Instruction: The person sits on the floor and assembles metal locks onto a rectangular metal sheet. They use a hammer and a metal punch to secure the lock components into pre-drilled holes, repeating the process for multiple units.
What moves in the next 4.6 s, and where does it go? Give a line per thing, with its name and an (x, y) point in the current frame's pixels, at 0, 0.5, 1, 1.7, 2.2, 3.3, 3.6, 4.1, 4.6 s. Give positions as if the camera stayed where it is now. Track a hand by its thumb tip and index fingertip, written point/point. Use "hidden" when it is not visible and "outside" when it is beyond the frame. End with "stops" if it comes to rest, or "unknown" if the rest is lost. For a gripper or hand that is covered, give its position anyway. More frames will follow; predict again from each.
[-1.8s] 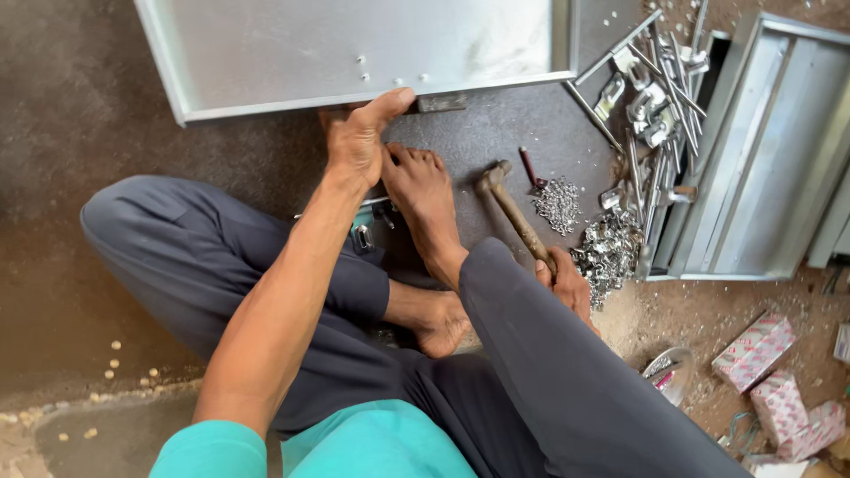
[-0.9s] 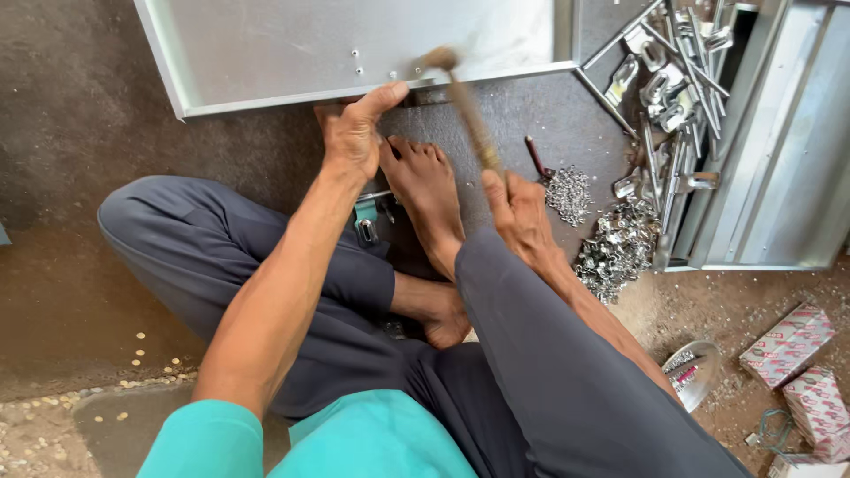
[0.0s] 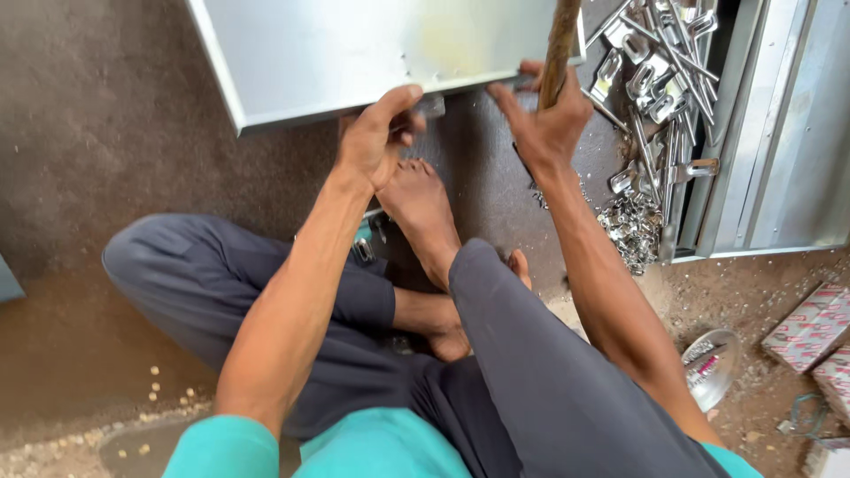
rectangular sheet-metal door panel: (385, 50) (413, 52) (421, 50) (434, 2) stops
wooden-handled hammer: (560, 46) (504, 119) (588, 207) (568, 181) stops
small metal lock bracket: hidden hidden hidden hidden (528, 159) (504, 159) (502, 151) (491, 157) (493, 162)
left hand: (415, 94)/(407, 88) (400, 86)/(379, 61) (399, 99)/(371, 65) (454, 108)/(453, 128) (518, 169)/(524, 148) (491, 162)/(496, 154) (492, 154)/(498, 145) (480, 158)/(486, 148) (482, 160)/(489, 151)
right hand: (510, 81)/(530, 82) (502, 175)/(506, 166) (532, 190)/(529, 188) (568, 162)/(574, 154) (562, 171)/(568, 158) (569, 155)/(572, 154) (511, 161)/(513, 151) (496, 164)/(503, 153) (498, 164)/(500, 147)

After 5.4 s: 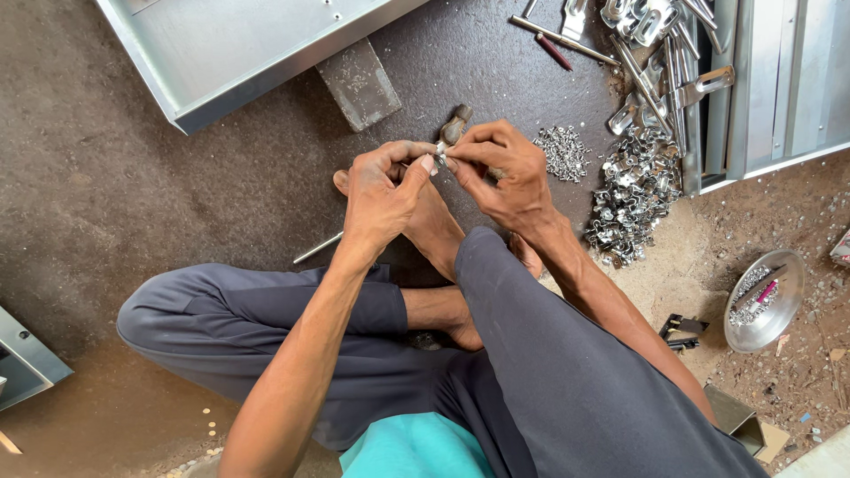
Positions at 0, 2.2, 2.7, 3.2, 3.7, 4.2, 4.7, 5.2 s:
rectangular sheet-metal door panel: (242, 45) (296, 24) (290, 58) (308, 49) (294, 93) (334, 113) (332, 110) (337, 88)
wooden-handled hammer: (458, 126) (458, 126) (458, 126) (458, 126) (461, 170) (471, 160) (534, 115) (455, 141)
right hand: (452, 165)/(451, 153) (385, 40)/(362, 41) (380, 103)/(387, 105) (378, 82)/(390, 69) (447, 163)/(462, 145) (506, 235)/(507, 209) (470, 202)/(466, 193) (491, 203)/(504, 206)

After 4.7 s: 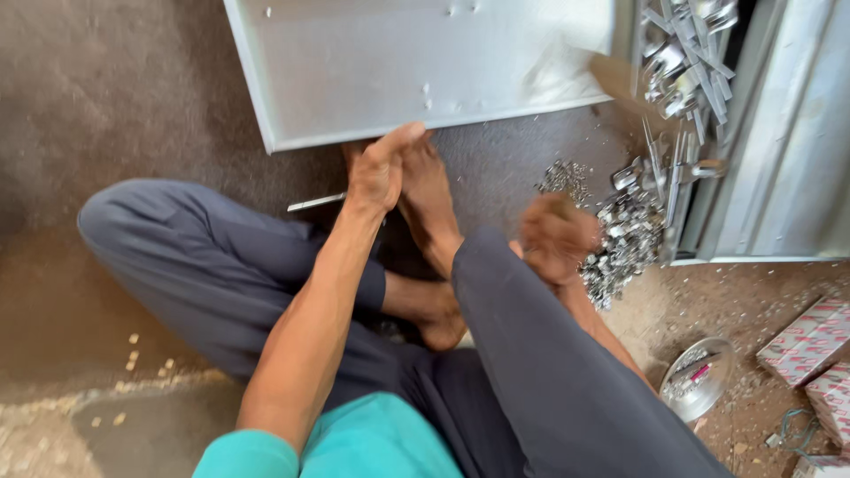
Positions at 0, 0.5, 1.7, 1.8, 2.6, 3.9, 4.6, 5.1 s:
rectangular sheet-metal door panel: (432, 56) (437, 39) outside outside (474, 13) outside (494, 30) (489, 46)
wooden-handled hammer: (591, 133) (497, 138) hidden hidden (517, 136) (511, 157) hidden hidden
steel anvil block: hidden hidden (437, 113) (419, 118) (419, 118) (419, 118) hidden hidden
sliding bolt latch with hasp: (321, 200) (321, 200) (321, 200) (321, 200) (321, 200) (321, 200) (321, 200) (330, 181)
small metal lock bracket: hidden hidden hidden hidden hidden hidden outside (384, 23)
left hand: (416, 128)/(403, 97) (413, 121)/(409, 101) (399, 100)/(387, 89) (350, 75)/(311, 52) (352, 45)/(320, 24) (427, 105)/(420, 55) (344, 138)/(346, 129) (316, 154)/(326, 132)
right hand: (506, 196)/(499, 188) (513, 206)/(520, 213) (462, 94)/(463, 65) (465, 100)/(464, 67) (523, 205)/(520, 188) (529, 202)/(542, 189) (564, 180)/(550, 157) (554, 195)/(542, 214)

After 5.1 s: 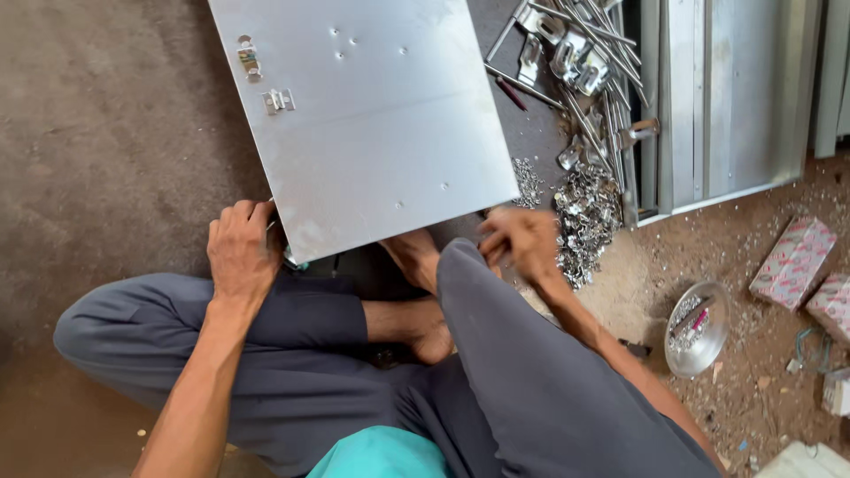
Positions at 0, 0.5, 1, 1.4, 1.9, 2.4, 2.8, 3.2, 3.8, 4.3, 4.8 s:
sliding bolt latch with hasp: (286, 246) (273, 163) (386, 84) (347, 50) (323, 64) (317, 66) (313, 64) stops
left hand: (267, 224)/(272, 203) (291, 153)/(284, 137) (439, 88)/(438, 77) (411, 52)/(407, 41) (349, 55)/(346, 43) (358, 55)/(348, 45) (359, 54)/(349, 34) stops
right hand: (499, 207)/(494, 226) (537, 160)/(540, 162) (555, 161)/(555, 167) (580, 115)/(576, 115) (522, 88)/(522, 87) (362, 28)/(361, 28) (369, 12)/(368, 1) (398, 7)/(396, 15) (381, 50)/(376, 44) (367, 56)/(391, 16) (367, 61)/(372, 37)

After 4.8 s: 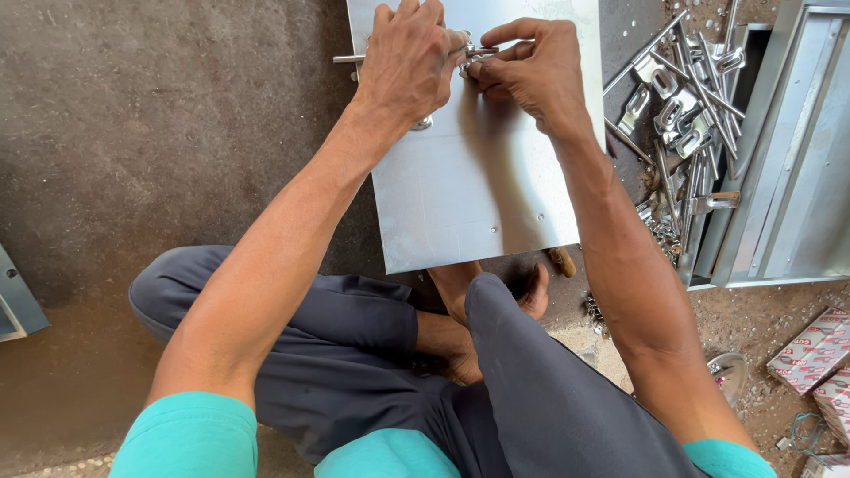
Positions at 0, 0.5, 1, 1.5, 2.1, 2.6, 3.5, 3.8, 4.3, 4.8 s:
rectangular sheet-metal door panel: (481, 122) (474, 123) (598, 123) (460, 88) (395, 95) (325, 44) (371, 86) (385, 97) (391, 98) (390, 93)
wooden-handled hammer: (560, 260) (560, 260) (560, 260) (560, 260) (560, 260) (560, 260) (561, 246) (520, 183) (483, 125) (762, 285)
steel anvil block: hidden hidden (407, 182) hidden hidden (422, 166) hidden hidden hidden hidden
sliding bolt latch with hasp: (417, 60) (413, 63) (463, 138) (507, 205) (469, 204) (386, 137) (431, 201) (440, 203) stops
left hand: (459, 55)/(463, 38) (391, 95)/(364, 60) (601, 227)/(596, 39) (448, 187)/(488, 157) (382, 142)/(401, 133) (301, 67)/(326, 47) (376, 124)/(394, 119) (376, 121)/(394, 116) (376, 124)/(394, 121) (375, 124)/(394, 123)
right hand: (476, 64)/(485, 40) (470, 54)/(468, 31) (698, 72)/(708, 22) (533, 132)/(502, 117) (488, 140)/(448, 131) (414, 184)/(448, 118) (578, 269)/(581, 266) (541, 242)/(534, 237) (517, 189)/(516, 206) (520, 199)/(520, 216)

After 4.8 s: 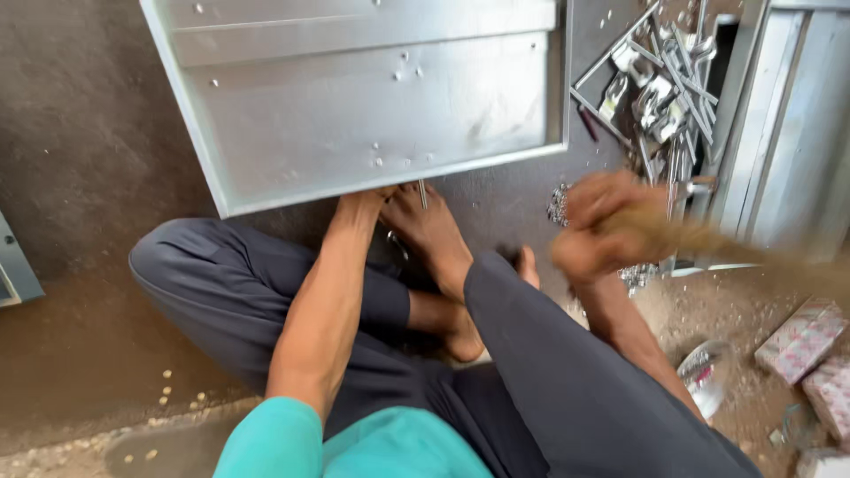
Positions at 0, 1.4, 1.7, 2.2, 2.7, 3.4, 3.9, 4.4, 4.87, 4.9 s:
rectangular sheet-metal door panel: (372, 86) (431, 91) (441, 94) (452, 85) (435, 46) hidden hidden hidden hidden hidden
wooden-handled hammer: (717, 246) (558, 102) (515, 129) (514, 133) (522, 210) (530, 136) stops
steel anvil block: hidden hidden hidden hidden hidden (452, 26) (452, 26) outside (425, 155) (424, 152)
sliding bolt latch with hasp: (424, 194) (474, 176) (474, 176) (474, 176) (474, 176) hidden hidden hidden hidden hidden
rectangular sheet-metal door panel: (789, 135) (789, 135) (789, 135) (789, 135) (789, 135) (789, 135) (789, 135) (753, 114) (736, 83) (711, 67)
left hand: (358, 118)/(377, 117) (415, 165)/(466, 97) (399, 147)/(466, 99) (397, 157)/(469, 97) (397, 164)/(448, 108) outside outside (418, 18)/outside (439, 178)/(447, 79) (425, 158)/(433, 68)
right hand: (498, 182)/(499, 200) (533, 159)/(548, 157) (511, 185)/(505, 204) (517, 181)/(506, 200) (529, 264)/(525, 264) (475, 125)/(476, 114) (596, 84)/(603, 82) (700, 119)/(723, 120) (389, 205)/(402, 174) (391, 200)/(402, 170)

